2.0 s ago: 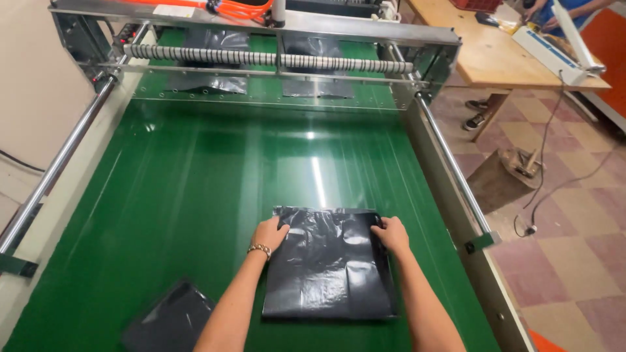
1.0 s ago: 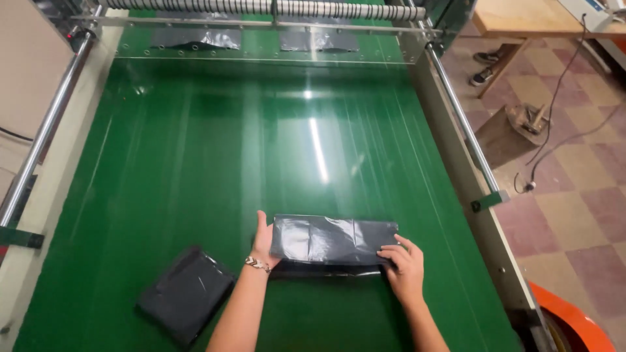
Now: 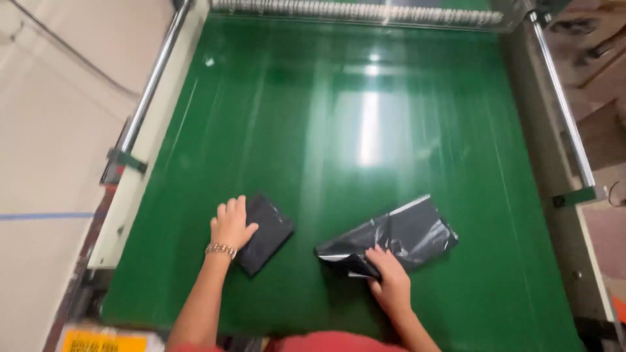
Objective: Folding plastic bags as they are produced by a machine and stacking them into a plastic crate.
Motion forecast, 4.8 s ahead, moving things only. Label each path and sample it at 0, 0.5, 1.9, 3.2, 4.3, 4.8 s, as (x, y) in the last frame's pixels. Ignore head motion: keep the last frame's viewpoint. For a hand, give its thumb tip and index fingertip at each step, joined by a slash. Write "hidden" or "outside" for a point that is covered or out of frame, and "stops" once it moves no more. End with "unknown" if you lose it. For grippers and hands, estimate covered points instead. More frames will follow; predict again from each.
folded black plastic bag bundle: (258, 235) (272, 269) (293, 247) (296, 247) hidden hidden
black plastic bag bundle: (391, 238) (427, 284) (395, 281) (403, 275) (301, 242) (288, 237)
black plastic bag bundle: outside outside outside outside (404, 212) (409, 210)
left hand: (257, 224)/(243, 200) (263, 254)/(261, 249) (321, 279)/(324, 234) (393, 270)/(381, 257) (305, 249)/(296, 236) (395, 338)/(391, 288)
right hand: (379, 276)/(367, 253) (441, 294)/(427, 293) (400, 350)/(381, 304) (422, 301)/(421, 296) (408, 274)/(432, 266) (468, 287)/(478, 291)

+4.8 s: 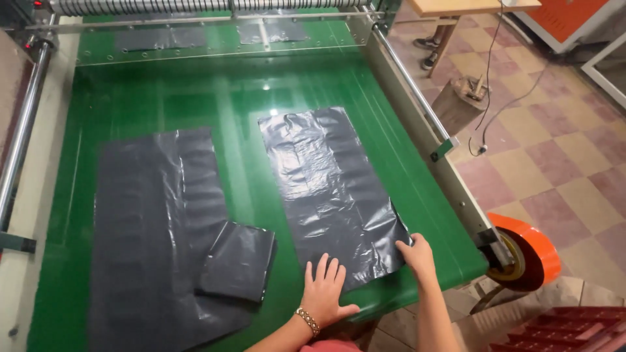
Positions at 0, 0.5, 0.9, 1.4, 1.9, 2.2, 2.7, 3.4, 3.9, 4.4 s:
black plastic bag bundle: (335, 196) (353, 208) (354, 214) (343, 214) (350, 223) (352, 228) (361, 228) (376, 232) (314, 235) (262, 245)
left hand: (359, 309)/(341, 268) (335, 276)/(333, 271) (307, 178)/(302, 176) (325, 180)/(319, 176) (297, 197)/(326, 201) (320, 220)/(303, 216) (353, 259)/(349, 258) (370, 205)/(359, 201) (285, 234)/(275, 232) (232, 250)/(212, 249)
right hand: (398, 243)/(406, 244) (455, 240)/(432, 241) (387, 160)/(389, 166) (370, 166)/(376, 161) (410, 214)/(405, 210) (417, 227)/(409, 222) (364, 260)/(360, 248) (396, 236)/(393, 236) (320, 245)/(323, 234) (258, 265)/(266, 250)

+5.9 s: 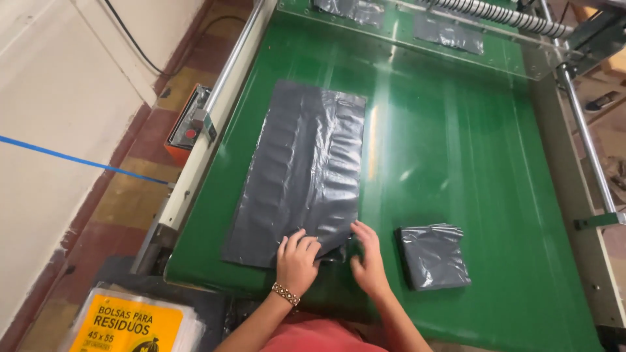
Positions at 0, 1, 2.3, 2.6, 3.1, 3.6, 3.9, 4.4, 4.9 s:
black plastic bag bundle: (303, 176) (317, 166) (317, 153) (314, 170) (313, 169) (313, 177) (325, 195) (327, 201) (419, 235)
left hand: (312, 261)/(318, 249) (286, 130)/(283, 124) (280, 124)/(304, 134) (251, 127)/(279, 138) (307, 162)/(307, 145) (279, 192)/(279, 182) (299, 223)/(296, 225) (320, 185)/(306, 182) (415, 214)/(403, 204)
right hand: (357, 259)/(349, 228) (367, 161)/(371, 154) (356, 132)/(359, 126) (356, 181)/(352, 178) (320, 181)/(324, 163) (329, 193)/(335, 167) (298, 232)/(293, 220) (336, 213)/(337, 217) (434, 243)/(458, 229)

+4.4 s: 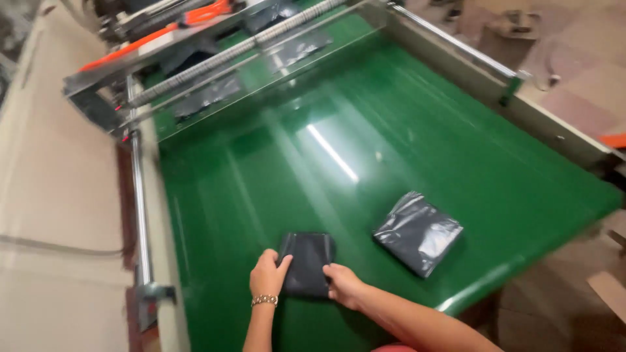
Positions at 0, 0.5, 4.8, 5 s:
black plastic bag bundle: (306, 264) (390, 239) hidden hidden
black plastic bag bundle: (201, 86) (201, 86) (287, 264) (285, 285)
left hand: (289, 258)/(276, 265) (369, 226)/(354, 226) unknown
right hand: (321, 269)/(324, 272) (402, 239)/(412, 208) (373, 301)/(372, 301) unknown

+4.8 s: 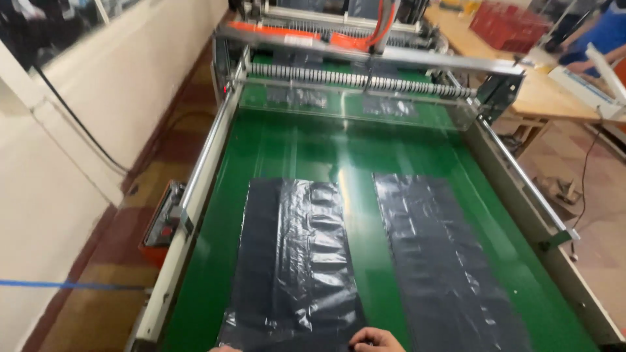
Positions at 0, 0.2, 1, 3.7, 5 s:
black plastic bag bundle: (293, 264) (296, 270) (292, 237) (345, 264) hidden
black plastic bag bundle: (445, 259) (445, 259) (445, 259) (445, 259) (424, 262)

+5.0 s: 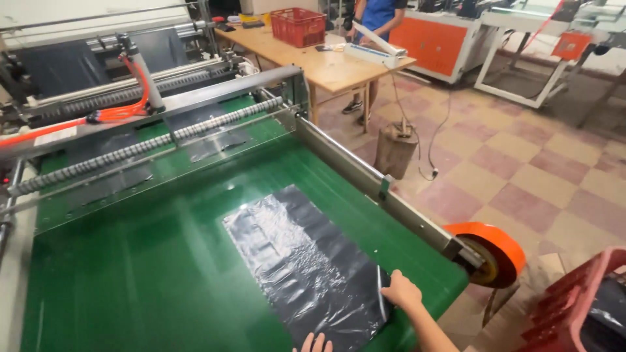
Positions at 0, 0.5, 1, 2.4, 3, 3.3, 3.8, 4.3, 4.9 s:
black plastic bag bundle: (305, 269) (304, 257) (290, 288) (280, 273) (290, 296) (288, 293) (284, 294) (304, 306) (328, 293)
right hand: (386, 289)/(393, 285) (375, 268)/(370, 252) (380, 308)/(371, 294) (300, 236)/(294, 232) (337, 277)/(328, 274) (336, 284)/(328, 284) (326, 306)/(316, 293) (321, 336)/(299, 326) (336, 300)/(332, 301)

